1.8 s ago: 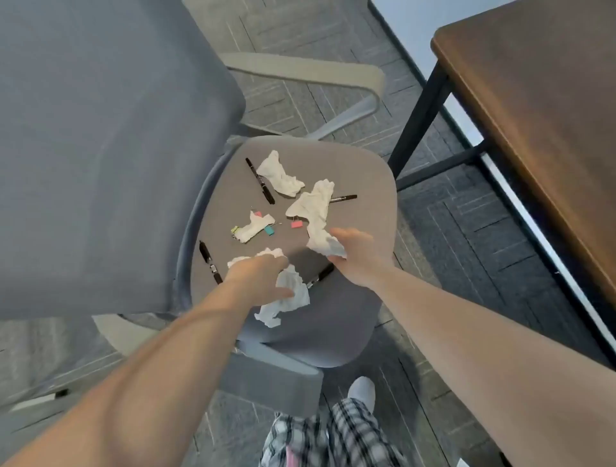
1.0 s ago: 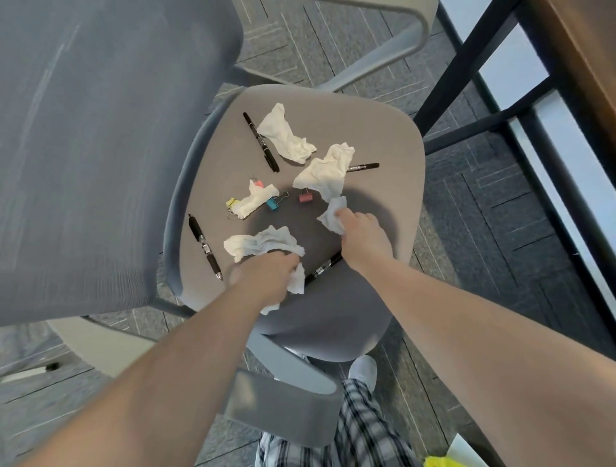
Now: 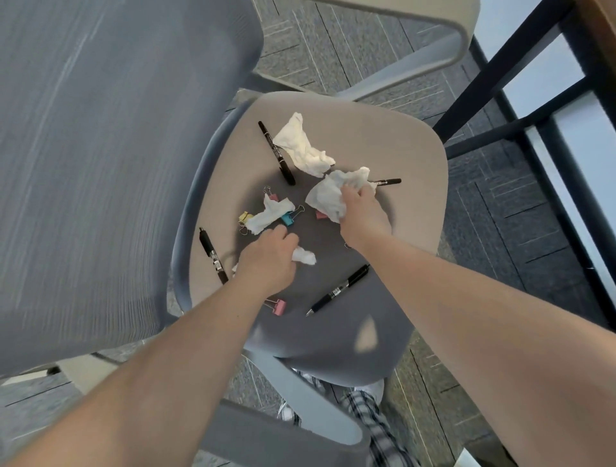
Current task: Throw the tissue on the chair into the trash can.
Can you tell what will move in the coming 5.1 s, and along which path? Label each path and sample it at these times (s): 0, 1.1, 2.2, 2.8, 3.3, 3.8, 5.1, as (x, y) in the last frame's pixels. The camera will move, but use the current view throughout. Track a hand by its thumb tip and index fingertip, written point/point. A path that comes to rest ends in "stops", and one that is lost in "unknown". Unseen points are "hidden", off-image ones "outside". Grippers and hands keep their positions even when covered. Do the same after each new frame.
crumpled white tissue: (303, 147) (295, 157) (426, 218) (589, 423) outside outside hidden
small crumpled white tissue: (269, 214) (283, 221) (379, 215) (556, 393) outside outside hidden
crumpled white tissue: (302, 256) (245, 246) (434, 299) outside outside outside hidden
left hand: (289, 256)/(287, 246) (267, 226)/(272, 201) (371, 217)/(359, 210) (530, 396)/(537, 372) outside outside outside
right hand: (351, 220)/(346, 190) (314, 179)/(303, 161) (434, 222)/(435, 219) (598, 433)/(590, 422) outside outside outside

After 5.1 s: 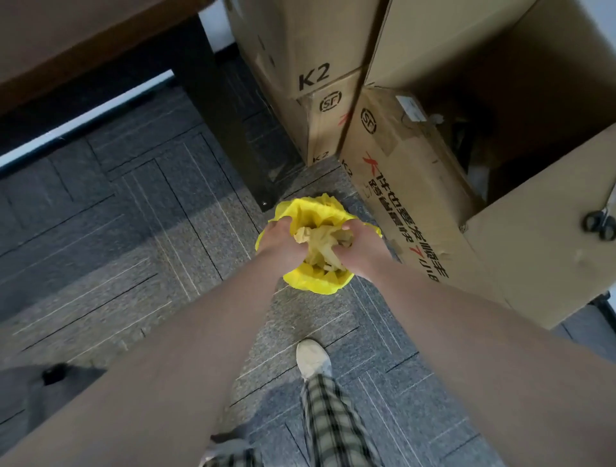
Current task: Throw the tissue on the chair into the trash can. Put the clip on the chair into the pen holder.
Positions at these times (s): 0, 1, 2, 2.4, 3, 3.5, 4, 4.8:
left hand: (307, 243)/(290, 218) outside outside outside outside outside outside outside
right hand: (335, 244)/(341, 227) outside outside outside outside outside outside outside

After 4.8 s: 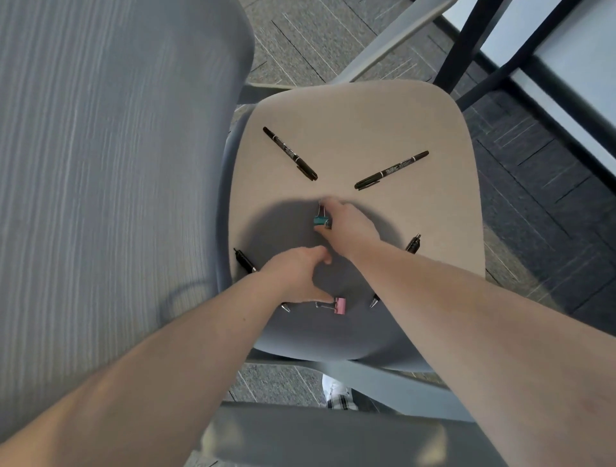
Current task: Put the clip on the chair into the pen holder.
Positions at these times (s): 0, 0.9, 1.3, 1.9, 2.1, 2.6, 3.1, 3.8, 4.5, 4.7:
pink binder clip: (339, 305) (339, 296) (362, 247) hidden hidden hidden hidden hidden hidden hidden
teal binder clip: (321, 221) (361, 230) (409, 218) outside outside hidden outside hidden hidden hidden
left hand: (333, 298)/(329, 260) (335, 299)/(336, 291) (358, 256)/(363, 246) outside outside unknown
right hand: (318, 224)/(324, 209) (367, 231)/(367, 225) (416, 219)/(421, 215) outside unknown

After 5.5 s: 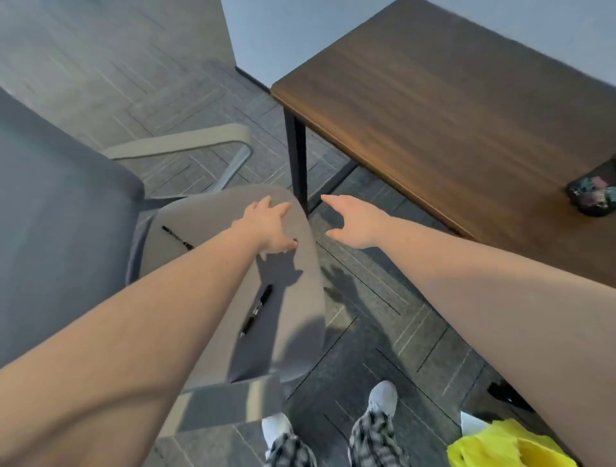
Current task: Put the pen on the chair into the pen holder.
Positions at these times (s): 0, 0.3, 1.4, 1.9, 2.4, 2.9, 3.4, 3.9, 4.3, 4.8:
black marker pen: (178, 238) (178, 238) (178, 238) (178, 238) (175, 238) (187, 262) (231, 251) (312, 238) (424, 232) (587, 180)
black marker pen: hidden (249, 243) (249, 243) (249, 243) (249, 243) (260, 250) (267, 243) (356, 247) (469, 243) outside
black ballpoint pen with silver tip: hidden hidden (166, 332) (174, 296) (180, 262) (193, 259) (235, 247) (304, 236) (411, 219) (556, 168)
black ballpoint pen with silver tip: (256, 310) (256, 310) (252, 308) (246, 275) (260, 246) (266, 247) (273, 242) (364, 251) (476, 252) outside
left hand: (298, 243)/(285, 200) (243, 292)/(231, 257) (163, 335)/(173, 325) (174, 297)/(175, 292) (180, 263)/(194, 237) (193, 254)/(198, 247) (232, 246)/(233, 245) (321, 241)/(323, 236) (444, 224)/(448, 220) (607, 173)/outside
right hand: (325, 231)/(322, 192) (279, 269)/(269, 237) (257, 309)/(244, 310) (241, 277)/(233, 276) (255, 249)/(243, 234) (258, 249)/(251, 244) (274, 248)/(267, 246) (354, 255)/(345, 247) (465, 258)/(465, 245) outside

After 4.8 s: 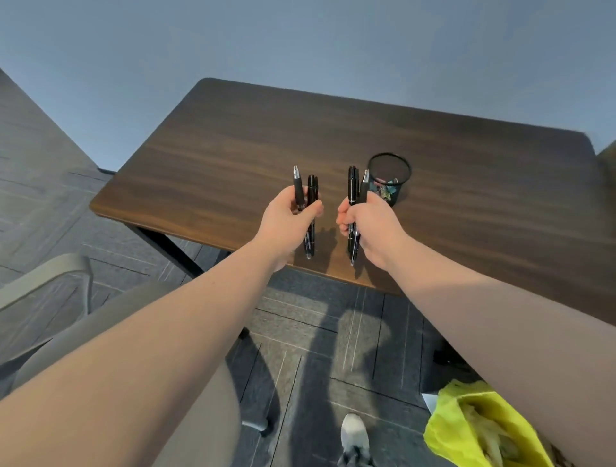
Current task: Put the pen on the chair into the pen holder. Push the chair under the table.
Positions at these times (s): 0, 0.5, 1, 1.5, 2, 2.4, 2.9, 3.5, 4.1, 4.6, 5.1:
black marker pen: (312, 215) (380, 138) (398, 133) (394, 142) (390, 150) (385, 156) hidden hidden hidden hidden hidden
black marker pen: (353, 209) (408, 141) (414, 133) (408, 139) (400, 148) (383, 156) stops
black ballpoint pen with silver tip: (303, 207) (365, 136) (382, 133) (380, 143) (378, 153) (376, 164) (376, 164) (376, 164) hidden hidden hidden
black ballpoint pen with silver tip: (359, 217) (410, 148) (417, 139) (411, 144) (403, 155) (394, 163) stops
left hand: (321, 205)/(322, 197) (388, 126)/(386, 118) (403, 123)/(403, 115) (399, 132)/(395, 127) (397, 143)/(390, 142) (390, 144)/(378, 126) (338, 169)/(319, 153) (150, 328)/(141, 285) outside unknown
right hand: (351, 223)/(344, 213) (404, 155)/(403, 138) (410, 145)/(410, 130) (404, 147)/(404, 134) (401, 146)/(400, 138) (400, 148)/(405, 128) (367, 158)/(373, 136) (205, 323)/(225, 267) outside unknown

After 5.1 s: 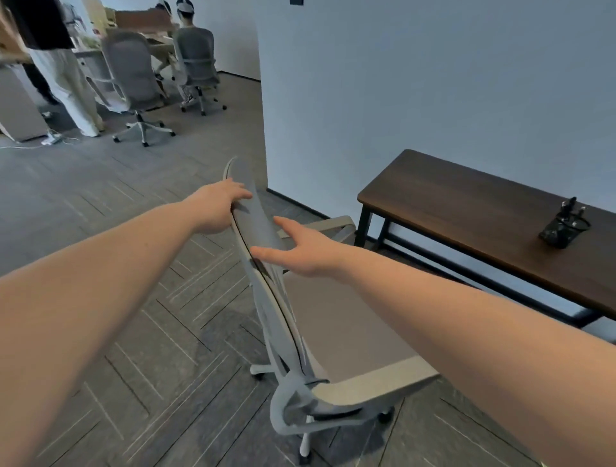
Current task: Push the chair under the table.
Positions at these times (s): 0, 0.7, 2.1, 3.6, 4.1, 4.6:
gray office chair: (342, 323) (340, 343) (599, 457) outside outside outside
left hand: (225, 212)/(248, 191) (280, 268)/(288, 255) (606, 392)/(549, 335) outside/(598, 274) outside/(607, 278) outside/(610, 282)
right hand: (251, 246)/(275, 214) (312, 301)/(311, 288) outside outside outside outside

